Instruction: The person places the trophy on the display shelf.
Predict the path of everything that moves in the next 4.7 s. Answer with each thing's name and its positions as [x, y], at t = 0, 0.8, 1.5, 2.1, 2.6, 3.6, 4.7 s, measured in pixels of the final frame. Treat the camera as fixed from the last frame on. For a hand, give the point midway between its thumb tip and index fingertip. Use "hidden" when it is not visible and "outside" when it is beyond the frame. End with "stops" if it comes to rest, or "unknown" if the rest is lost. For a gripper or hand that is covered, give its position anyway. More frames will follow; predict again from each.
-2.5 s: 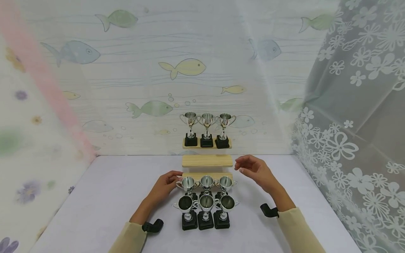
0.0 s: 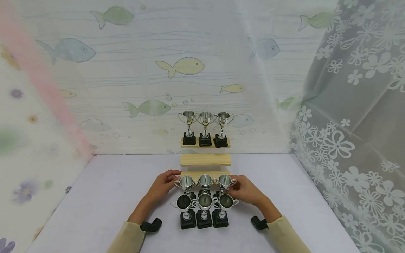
small silver trophy with black base: [223, 188] [226, 183] [228, 175] [223, 161] [213, 150] [196, 148] [188, 148]
right hand: [220, 190] [224, 187] [226, 175] [222, 163] [212, 151] [195, 149] [187, 149]

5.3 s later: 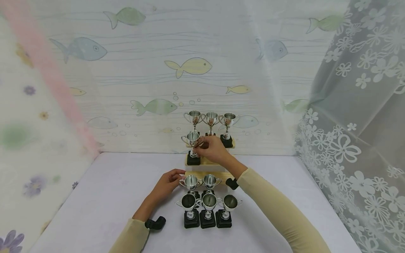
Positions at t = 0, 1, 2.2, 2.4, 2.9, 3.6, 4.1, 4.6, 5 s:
right hand: [192, 150] [192, 147] [216, 153] [220, 157] [230, 171] [229, 200] [227, 208] [225, 211] [224, 212]

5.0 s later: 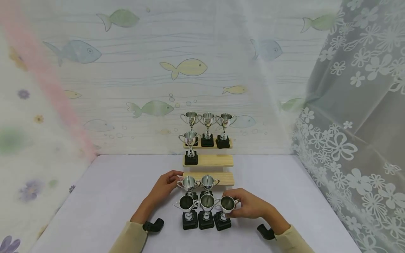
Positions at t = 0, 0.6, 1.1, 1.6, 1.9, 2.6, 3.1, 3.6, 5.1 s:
small silver trophy with black base: [225, 212] [227, 211] [232, 203] [236, 192] [237, 184] [233, 166] [227, 154] [220, 148] [207, 149]
right hand: [223, 213] [226, 210] [229, 201] [234, 192] [235, 184] [232, 167] [226, 156] [219, 149] [205, 150]

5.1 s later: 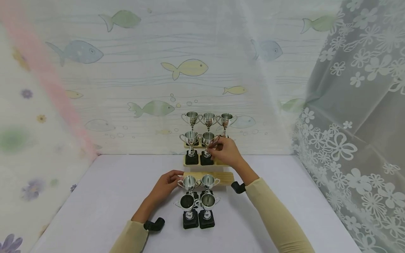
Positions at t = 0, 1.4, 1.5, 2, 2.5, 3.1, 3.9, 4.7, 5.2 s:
small silver trophy with black base: [208, 187] [208, 187] [208, 187] [208, 187] [208, 187] [208, 187] [207, 187] [212, 183] [217, 180]
right hand: [206, 149] [215, 148] [217, 150] [222, 164] [223, 180] [210, 189] [206, 190] [212, 188] [215, 181]

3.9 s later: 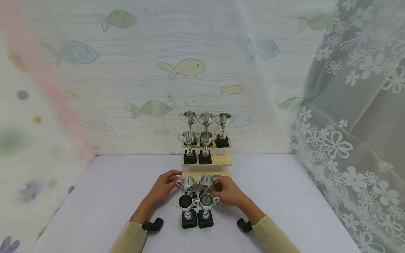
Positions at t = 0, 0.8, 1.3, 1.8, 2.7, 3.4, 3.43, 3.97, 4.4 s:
small silver trophy with black base: [206, 187] [210, 182] [215, 180] [222, 168] [224, 152] [223, 149] stops
right hand: [205, 190] [210, 187] [213, 181] [219, 168] [222, 153] [221, 150] stops

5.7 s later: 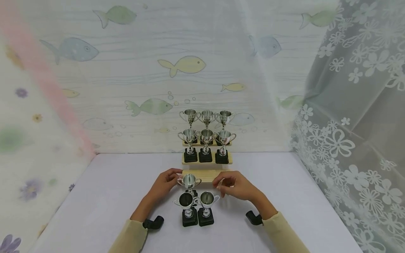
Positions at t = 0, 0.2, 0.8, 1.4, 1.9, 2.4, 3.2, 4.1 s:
small silver trophy with black base: [206, 209] [206, 209] [206, 209] [208, 207] [212, 202] [217, 192] [214, 169] [196, 164]
right hand: [214, 186] [212, 194] [206, 208] [206, 208] [210, 202] [214, 192] [212, 172] [195, 166]

